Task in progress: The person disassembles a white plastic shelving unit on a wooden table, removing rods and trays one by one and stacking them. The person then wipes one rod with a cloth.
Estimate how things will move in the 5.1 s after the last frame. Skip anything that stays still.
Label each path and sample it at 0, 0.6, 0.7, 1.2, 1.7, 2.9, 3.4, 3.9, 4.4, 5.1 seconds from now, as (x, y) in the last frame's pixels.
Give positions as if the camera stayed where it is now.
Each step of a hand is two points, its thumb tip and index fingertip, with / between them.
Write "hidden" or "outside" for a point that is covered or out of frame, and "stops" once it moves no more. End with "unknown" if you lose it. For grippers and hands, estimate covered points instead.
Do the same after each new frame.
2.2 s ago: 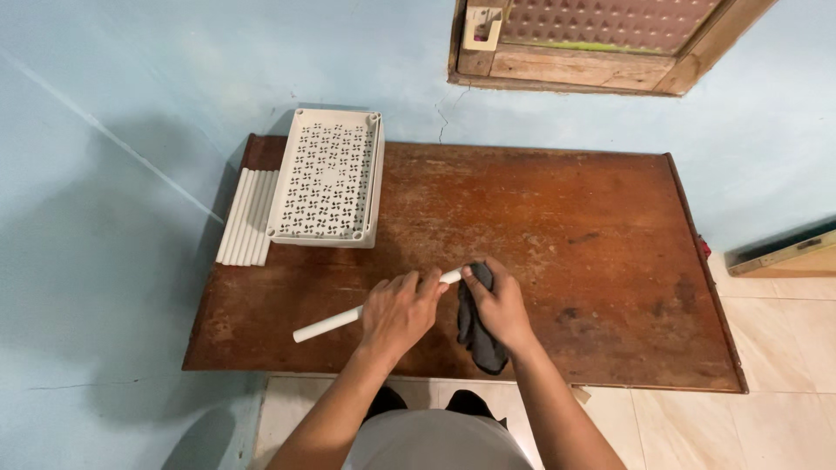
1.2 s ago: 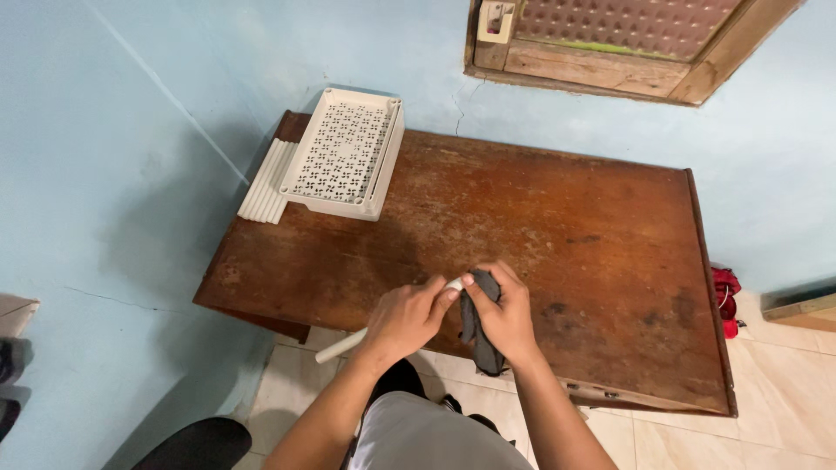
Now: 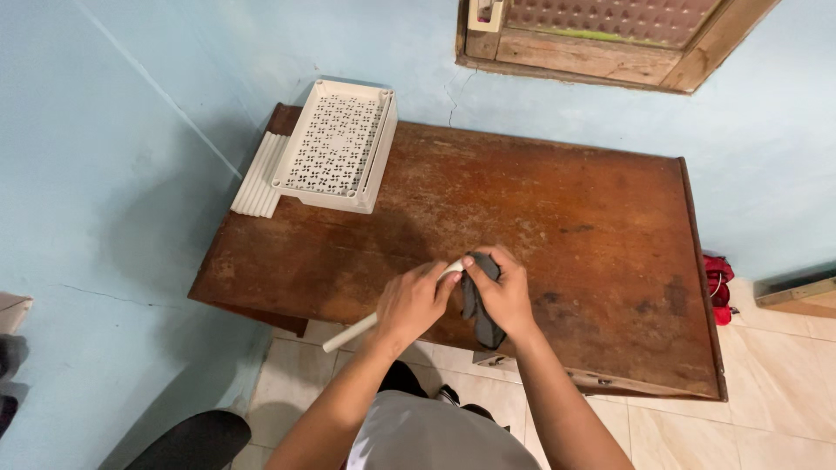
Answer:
white plastic rod: (397, 304) (422, 306) (428, 305) (443, 304) (439, 301) (448, 283) (464, 279) (464, 272) (471, 268) (473, 260)
dark gray cloth: (481, 300) (495, 303) (497, 305) (504, 302) (510, 303) (520, 259) (499, 268) (495, 273) (498, 274) (498, 264)
left hand: (457, 276)/(448, 273) (470, 280)/(460, 271) (471, 280)/(463, 275) (480, 279)/(479, 281) (490, 278)/(481, 269) (459, 279)/(460, 279) (461, 291)/(468, 275) (465, 289)/(455, 278) (469, 285)/(465, 271) (471, 278)/(467, 258)
right hand: (467, 261)/(470, 258) (484, 273)/(489, 261) (486, 275)/(488, 260) (495, 267)/(500, 260) (505, 262)/(506, 259) (547, 224)/(555, 223) (496, 257)/(504, 233) (486, 260)/(493, 235) (489, 260)/(496, 235) (492, 252)/(501, 229)

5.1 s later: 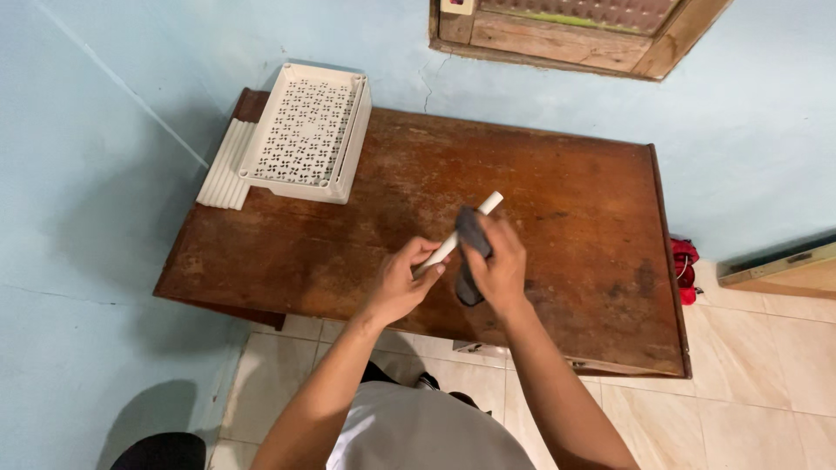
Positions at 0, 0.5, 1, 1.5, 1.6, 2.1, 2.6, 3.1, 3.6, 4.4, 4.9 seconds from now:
white plastic rod: (445, 249) (440, 253) (418, 264) (419, 271) (422, 267) (429, 274) (413, 270) (401, 264) (369, 255) (324, 253) (279, 246)
dark gray cloth: (470, 253) (475, 244) (458, 246) (472, 239) (457, 257) (459, 264) (440, 269) (425, 275) (384, 285) (346, 231) (296, 248)
left hand: (444, 267)/(439, 248) (433, 276)/(432, 262) (419, 282)/(419, 269) (414, 279)/(429, 272) (414, 276)/(429, 270) (423, 277)/(438, 273) (414, 294)/(423, 269) (396, 278)/(404, 272) (361, 278)/(369, 268) (319, 272)/(327, 266) (277, 270)/(282, 257)
right hand: (464, 241)/(473, 217) (474, 233)/(478, 209) (460, 236)/(461, 211) (478, 231)/(477, 205) (463, 256)/(463, 227) (458, 241)/(463, 225) (432, 252)/(439, 232) (416, 255)/(420, 237) (373, 266)/(374, 247) (340, 206)/(347, 187) (284, 231)/(287, 211)

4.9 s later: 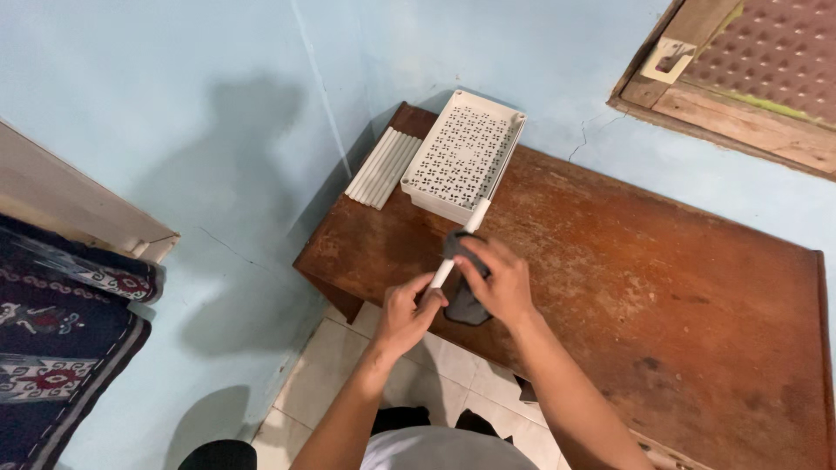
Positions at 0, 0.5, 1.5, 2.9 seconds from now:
white plastic rod: (444, 270) (430, 275) (476, 279) (508, 318)
dark gray cloth: (465, 278) (439, 309) (473, 319) (563, 305)
left hand: (438, 292)/(442, 281) (421, 297)/(417, 282) (461, 306)/(459, 293) (498, 325)/(513, 326)
right hand: (459, 259)/(466, 241) (436, 291)/(443, 272) (472, 301)/(480, 282) (565, 286)/(577, 272)

